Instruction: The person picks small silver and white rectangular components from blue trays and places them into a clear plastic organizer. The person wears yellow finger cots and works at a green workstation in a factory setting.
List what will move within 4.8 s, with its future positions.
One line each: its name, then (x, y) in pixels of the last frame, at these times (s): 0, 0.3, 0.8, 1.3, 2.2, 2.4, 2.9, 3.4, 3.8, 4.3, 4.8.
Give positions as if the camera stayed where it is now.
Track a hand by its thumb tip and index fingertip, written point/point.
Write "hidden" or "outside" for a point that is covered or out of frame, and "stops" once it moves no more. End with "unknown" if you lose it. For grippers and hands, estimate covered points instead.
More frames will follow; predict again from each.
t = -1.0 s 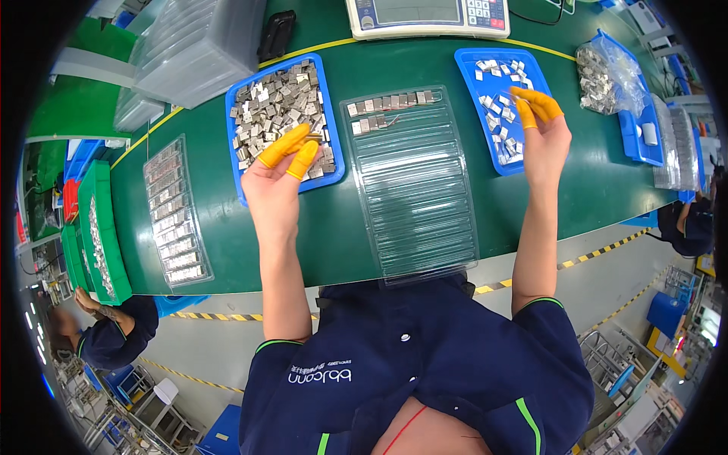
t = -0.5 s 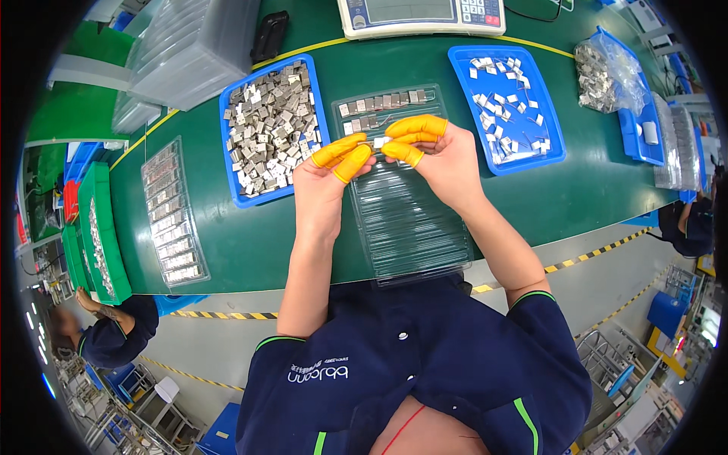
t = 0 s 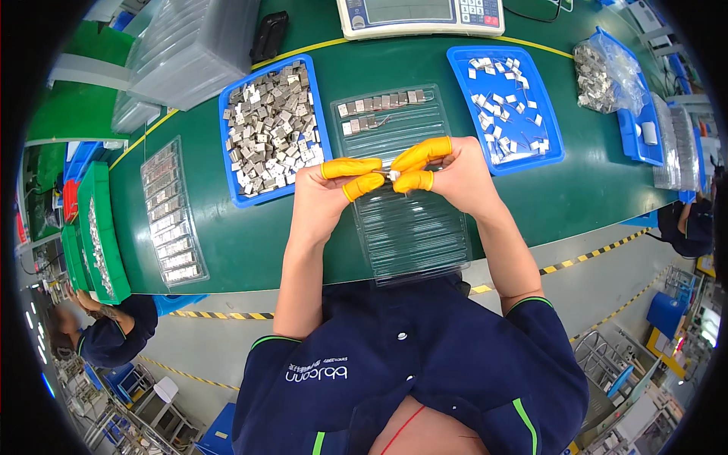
silver metal shell: (383, 172) (389, 189) (385, 152) (381, 119) stops
white component with wire: (394, 175) (394, 191) hidden hidden hidden hidden hidden hidden hidden hidden hidden
silver metal shell: hidden hidden hidden hidden hidden hidden (339, 137) (377, 158) (380, 169) (384, 166) (394, 184)
white component with wire: hidden hidden hidden hidden hidden hidden (461, 126) (398, 144) (392, 167) (398, 162) (404, 182)
left hand: (375, 181)/(374, 164) (379, 196)/(383, 178) (347, 177)/(344, 155) (333, 174)/(329, 155) (294, 137)/(286, 128) (288, 135)/(281, 127) (335, 146)/(334, 127) (366, 165)/(368, 150) (371, 174)/(372, 158) (376, 176)/(378, 158) (384, 191)/(385, 173)
right hand: (400, 185)/(394, 162) (394, 195)/(385, 175) (406, 116)/(405, 103) (419, 107)/(415, 89) (494, 127)/(501, 109) (499, 124)/(507, 106) (465, 140)/(470, 120) (409, 160)/(405, 138) (406, 176)/(405, 156) (415, 174)/(413, 152) (409, 194)/(405, 173)

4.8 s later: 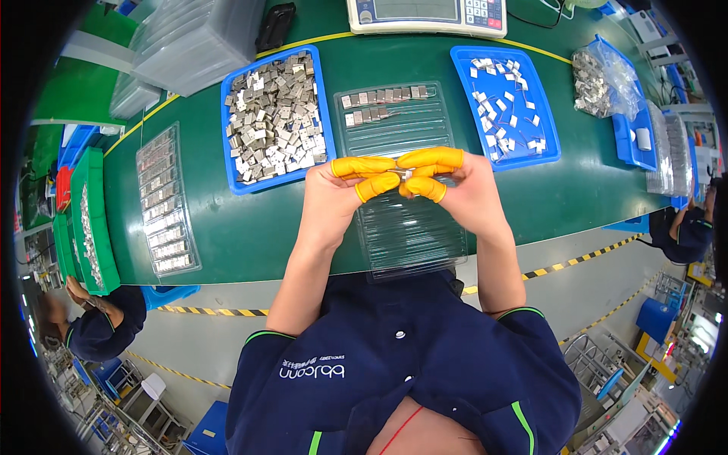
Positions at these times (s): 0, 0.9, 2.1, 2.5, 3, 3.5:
silver metal shell: (399, 173) (392, 111) stops
silver metal shell: hidden hidden hidden (295, 133) (330, 148) (344, 152)
left hand: (387, 180)/(388, 163) (289, 183)/(285, 167) (259, 131)/(252, 127) (287, 147)/(285, 131) (325, 161)/(320, 144) (337, 163)/(333, 148)
right hand: (412, 184)/(408, 164) (414, 116)/(414, 107) (501, 132)/(505, 123) (504, 140)/(504, 125) (502, 145)/(505, 133) (523, 121)/(530, 114)

